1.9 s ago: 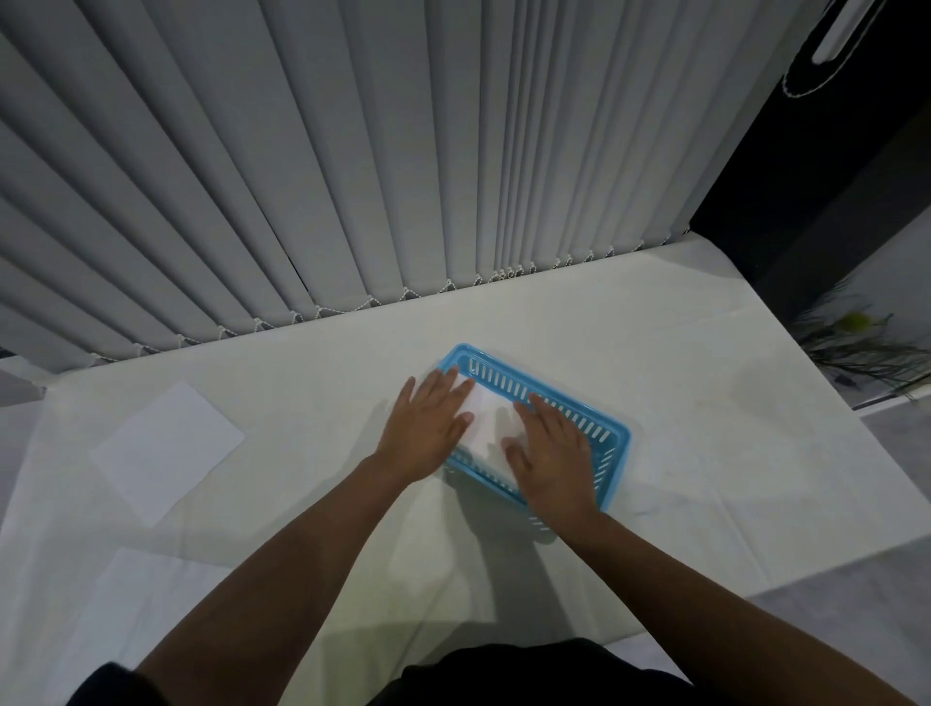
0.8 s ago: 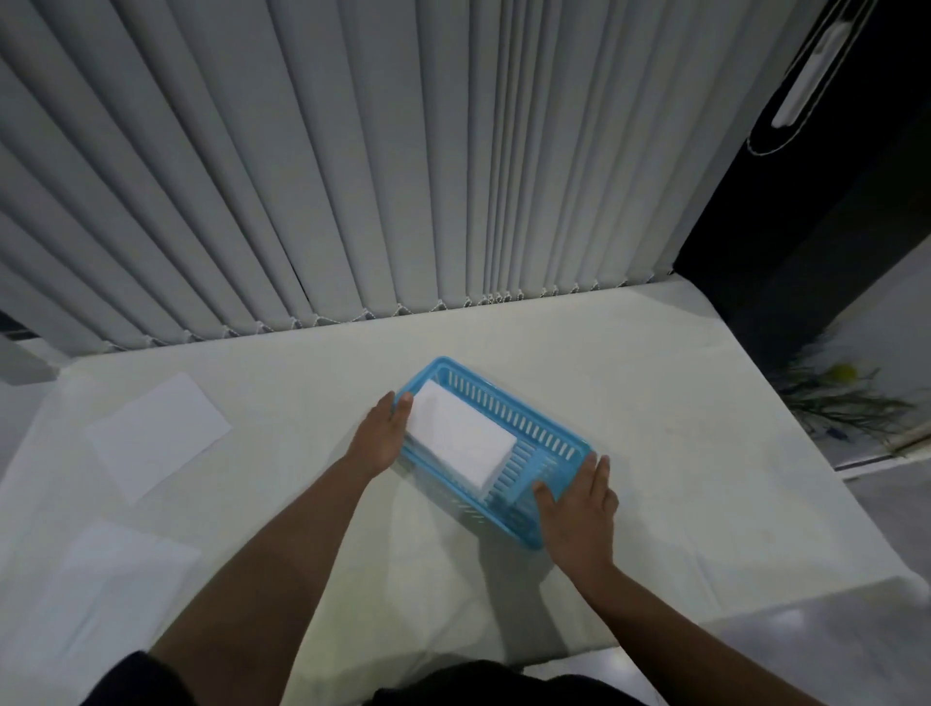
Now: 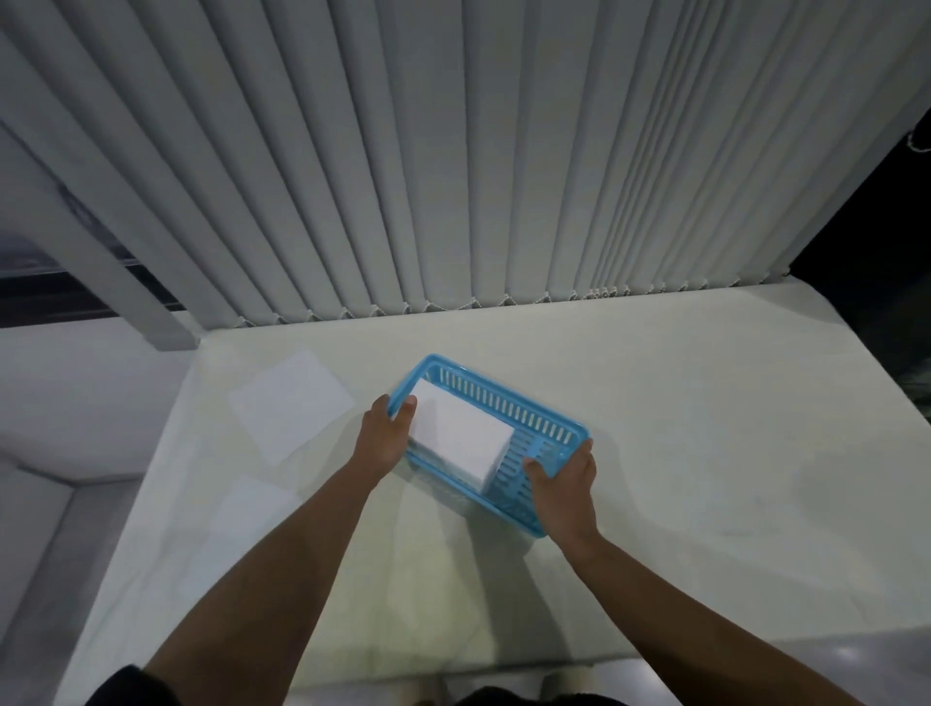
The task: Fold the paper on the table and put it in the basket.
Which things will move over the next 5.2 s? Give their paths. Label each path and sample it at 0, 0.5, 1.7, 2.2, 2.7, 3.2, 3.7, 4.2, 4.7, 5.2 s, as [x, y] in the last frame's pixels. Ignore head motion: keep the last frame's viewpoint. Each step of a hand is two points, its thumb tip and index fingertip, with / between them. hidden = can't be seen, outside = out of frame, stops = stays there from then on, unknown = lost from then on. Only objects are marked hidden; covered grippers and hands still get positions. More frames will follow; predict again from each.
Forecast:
blue plastic basket: [487, 444] [413, 463] [401, 462] stops
white paper sheet: [240, 536] [240, 536] [240, 536] [236, 562] [234, 575] [249, 572] [269, 575] [246, 547] [211, 484] [295, 447]
stack of folded white paper: [460, 432] [395, 448] [381, 448] [381, 448] [381, 448] [381, 448] [381, 448] [381, 448] [381, 448] hidden
left hand: [412, 395]/[400, 408] [349, 417]/[336, 408] [213, 571]/[176, 543] [184, 547]/[193, 538] [193, 568]/[218, 541] [214, 582]/[220, 564] [261, 552]/[255, 556] [248, 541]/[249, 528] [240, 481]/[247, 461] [275, 425]/[287, 427]
right hand: [528, 457]/[588, 436] [444, 491]/[517, 470] [244, 530]/[231, 488] [228, 502]/[210, 477] [251, 503]/[217, 476] [299, 520]/[298, 522] [315, 553]/[311, 547] [307, 534]/[304, 536] [280, 488]/[279, 506] [358, 458]/[362, 477]

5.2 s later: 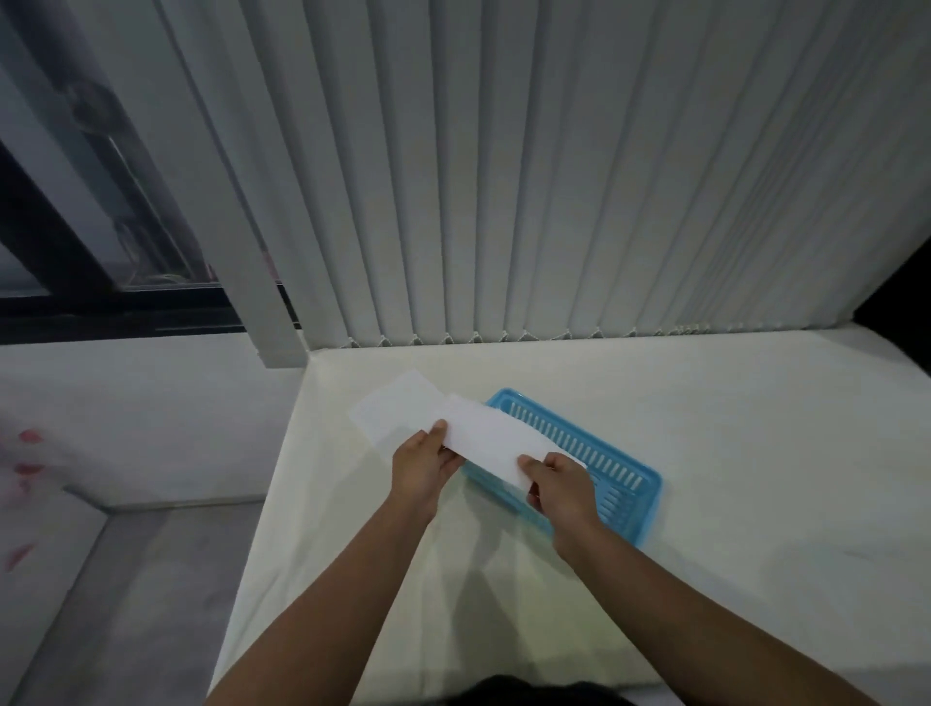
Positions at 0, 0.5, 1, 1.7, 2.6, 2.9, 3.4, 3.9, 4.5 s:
white paper sheet: [492, 440] [536, 456] [530, 456] [527, 454] [519, 457] stops
left hand: [447, 425]/[457, 427] [448, 425]/[468, 417] [459, 420]/[480, 420] [463, 418]/[484, 417] [524, 456]/[518, 415] [526, 458]/[512, 411] [443, 436]/[415, 406] [379, 415]/[356, 397] [363, 407]/[363, 391]
right hand: [525, 459]/[538, 476] [585, 481]/[587, 492] [571, 481]/[575, 493] [566, 472]/[571, 480] [527, 484]/[556, 448] [535, 491]/[564, 451] [520, 443]/[530, 409] [431, 394]/[431, 368] [410, 387]/[398, 372]

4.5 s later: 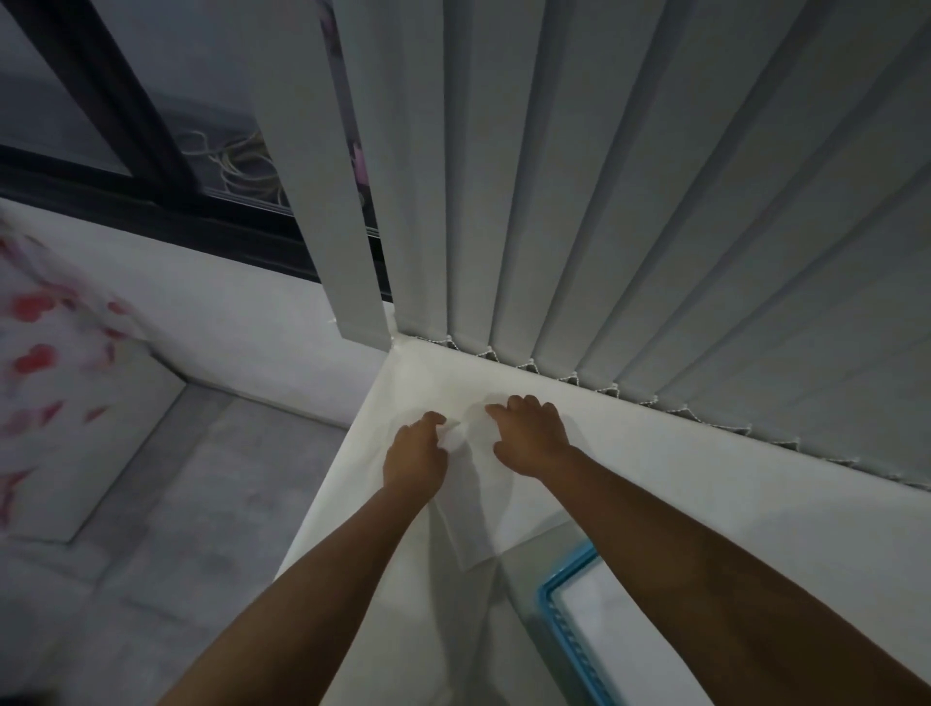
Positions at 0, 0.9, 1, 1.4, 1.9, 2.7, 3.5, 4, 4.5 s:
white paper sheet: [492, 488] [506, 514] [506, 511] [514, 512] [593, 565] outside [670, 690] [655, 673] [657, 677]
left hand: [437, 447]/[442, 420] [477, 484]/[472, 471] [479, 480]/[473, 455] [493, 481]/[484, 471] [573, 526]/[567, 511] [630, 624]/[621, 605] [558, 550]/[587, 550] [544, 540]/[584, 528] [563, 565]/[588, 548]
right hand: [502, 440]/[493, 407] [531, 500]/[536, 503] [532, 500]/[536, 491] [548, 499]/[546, 502] [609, 570]/[600, 612] outside outside outside outside

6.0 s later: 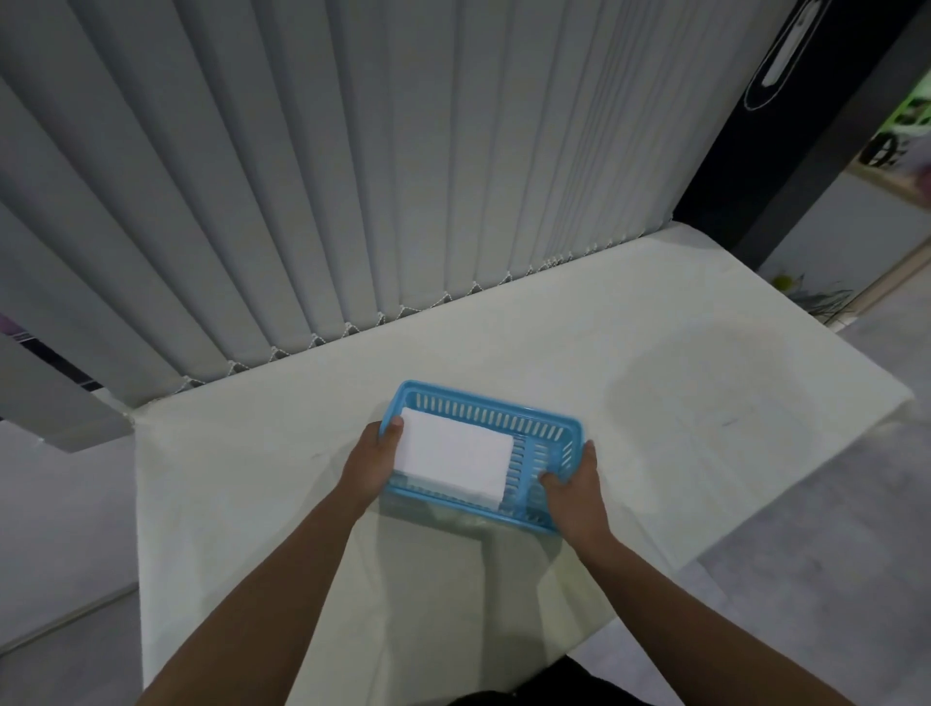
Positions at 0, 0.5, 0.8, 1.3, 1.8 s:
blue plastic basket: [483, 457] [512, 417] [579, 371] [648, 305] [642, 264]
white paper sheet: [452, 456] [493, 414] [574, 363] [661, 294] [655, 253]
left hand: [399, 420]/[401, 431] [458, 388]/[436, 378] [544, 338]/[504, 325] [650, 280]/[593, 277] [651, 245]/[599, 247]
right hand: [540, 475]/[576, 447] [578, 425]/[594, 392] [651, 369]/[664, 339] [718, 282]/[716, 265] [698, 233]/[689, 212]

